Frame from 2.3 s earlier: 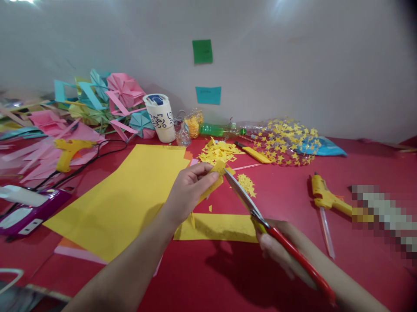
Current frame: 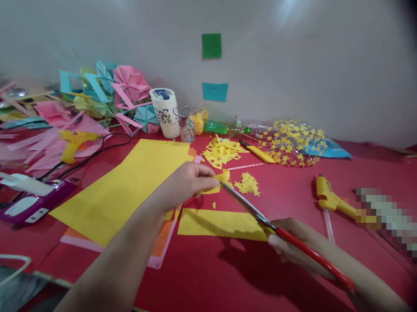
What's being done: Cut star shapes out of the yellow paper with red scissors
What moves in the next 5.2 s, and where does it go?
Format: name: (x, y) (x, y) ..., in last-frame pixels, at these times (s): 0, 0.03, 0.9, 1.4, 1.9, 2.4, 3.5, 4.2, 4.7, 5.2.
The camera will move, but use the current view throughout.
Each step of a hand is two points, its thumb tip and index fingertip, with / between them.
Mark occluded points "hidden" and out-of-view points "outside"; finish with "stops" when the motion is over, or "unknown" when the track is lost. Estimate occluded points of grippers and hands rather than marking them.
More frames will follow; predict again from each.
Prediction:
red-handled scissors: (274, 228) (274, 228) (270, 225) (271, 226) (274, 225) (277, 215) (273, 226) stops
yellow paper strip with star cutouts: (208, 187) (208, 187) (225, 185) (226, 187) (226, 187) (232, 175) (201, 164) (196, 154) (199, 154) (201, 154)
left hand: (221, 183)/(217, 190) (221, 183)/(216, 190) (231, 173)/(228, 186) (233, 174)/(230, 185) (233, 174)/(230, 185) (231, 174)/(232, 177) (226, 169)/(219, 193) (224, 169)/(222, 186) (223, 172)/(218, 190) (224, 175)/(217, 193)
right hand: (259, 243)/(283, 251) (259, 243)/(282, 251) (265, 233)/(266, 254) (260, 230)/(274, 253) (264, 228)/(275, 250) (265, 216)/(271, 241) (264, 232)/(271, 252) (263, 230)/(267, 252) (265, 232)/(273, 254) (265, 237)/(279, 255)

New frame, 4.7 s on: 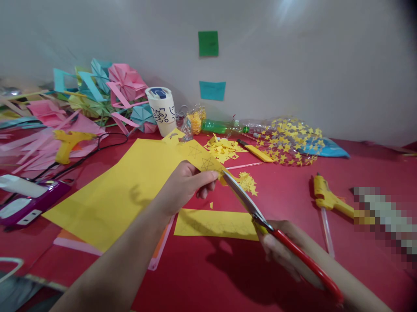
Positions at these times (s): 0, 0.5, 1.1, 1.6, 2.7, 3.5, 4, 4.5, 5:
yellow paper strip with star cutouts: (194, 153) (196, 154) (198, 157) (199, 158) (198, 174) (198, 173) (204, 153) (223, 149) (225, 149)
left hand: (219, 172)/(213, 190) (220, 175)/(213, 193) (216, 181)/(208, 197) (214, 182)/(206, 197) (224, 178)/(221, 196) (226, 178)/(221, 197) (225, 172)/(221, 184) (220, 170)/(215, 180) (220, 171)/(215, 181)
right hand: (261, 233)/(269, 254) (261, 238)/(275, 256) (256, 242)/(278, 257) (254, 245)/(277, 257) (262, 236)/(266, 257) (258, 230)/(270, 251) (260, 229)/(270, 251) (262, 236)/(269, 256) (263, 238)/(272, 257)

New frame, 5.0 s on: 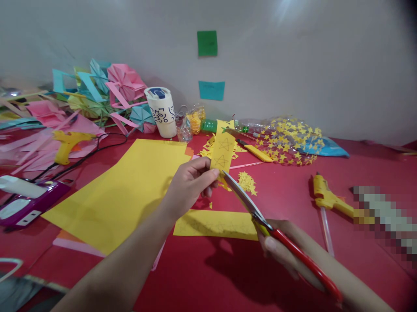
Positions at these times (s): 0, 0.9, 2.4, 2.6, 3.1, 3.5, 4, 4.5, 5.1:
yellow paper strip with star cutouts: (223, 149) (224, 149) (230, 159) (230, 160) (230, 161) (219, 150) (221, 150) (222, 150) (240, 157)
right hand: (262, 238)/(272, 257) (261, 235)/(273, 256) (251, 245)/(277, 256) (251, 247)/(277, 255) (252, 247)/(278, 256) (264, 237)/(274, 255) (260, 233)/(263, 254) (258, 231)/(262, 252) (254, 234)/(267, 255)

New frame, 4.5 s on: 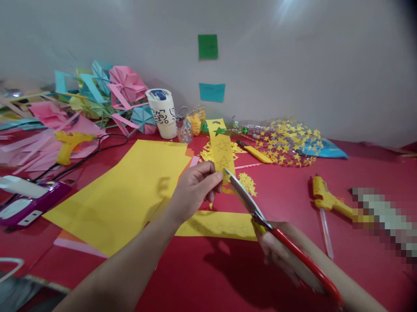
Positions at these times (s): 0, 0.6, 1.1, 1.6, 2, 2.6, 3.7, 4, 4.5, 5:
yellow paper strip with star cutouts: (222, 152) (240, 158) (250, 166) (257, 181) (254, 183) (250, 190) (240, 170) (244, 171) (237, 169) (229, 171)
left hand: (222, 173)/(217, 186) (218, 168)/(217, 175) (220, 169)/(219, 175) (219, 173)/(218, 179) (219, 175)/(218, 180) (217, 178)/(215, 182) (226, 181)/(220, 192) (224, 182)/(219, 192) (225, 181)/(221, 191) (225, 182)/(217, 192)
right hand: (258, 231)/(261, 253) (253, 234)/(267, 256) (251, 235)/(265, 252) (261, 240)/(270, 256) (261, 239)/(270, 257) (260, 238)/(277, 256) (263, 242)/(269, 258) (261, 241)/(270, 258) (258, 237)/(270, 258) (254, 238)/(267, 255)

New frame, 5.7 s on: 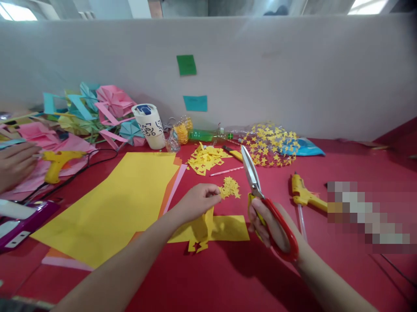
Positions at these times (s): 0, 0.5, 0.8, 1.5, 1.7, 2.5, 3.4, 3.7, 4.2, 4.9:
red-handled scissors: (262, 198) (258, 200) (248, 206) (261, 206) (258, 209) (242, 225) stops
yellow paper strip with star cutouts: (202, 225) (209, 226) (229, 229) (241, 225) (236, 228) (201, 192) (199, 196) (198, 197) (197, 196) (206, 197)
small yellow paper star: (222, 193) (227, 206) (227, 206) (227, 206) hidden hidden hidden hidden hidden hidden
left hand: (222, 198)/(220, 205) (222, 198)/(229, 191) (222, 212)/(232, 200) (226, 201)/(221, 207) (232, 210)/(228, 217) (202, 179)/(199, 186) (202, 180)/(201, 185) stops
right hand: (251, 198)/(253, 220) (241, 205)/(253, 223) (230, 219)/(241, 229) (236, 216)/(249, 229) (233, 219)/(244, 230) (228, 236)/(245, 244) (228, 233)/(244, 249) stops

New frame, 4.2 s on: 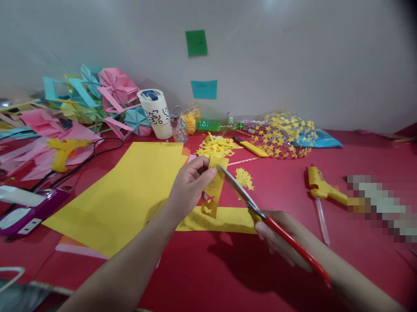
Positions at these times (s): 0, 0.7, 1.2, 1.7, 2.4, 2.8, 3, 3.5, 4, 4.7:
yellow paper strip with star cutouts: (214, 186) (224, 187) (241, 192) (242, 191) (224, 185) (212, 187) (212, 188) (212, 188) (208, 190) (204, 182)
left hand: (217, 169)/(217, 174) (219, 170)/(220, 175) (223, 173)/(224, 178) (223, 174)/(224, 179) (217, 169)/(214, 178) (215, 162)/(210, 165) (216, 165)/(211, 170) (215, 169)/(212, 173) (216, 168)/(214, 172) (220, 169)/(218, 173)
right hand: (249, 225)/(265, 240) (250, 226)/(265, 241) (246, 228)/(258, 249) (240, 227)/(260, 246) (244, 227)/(262, 241) (245, 226)/(261, 241) (250, 225)/(264, 241) (250, 226)/(264, 240) (251, 223)/(264, 241) (248, 229)/(264, 243)

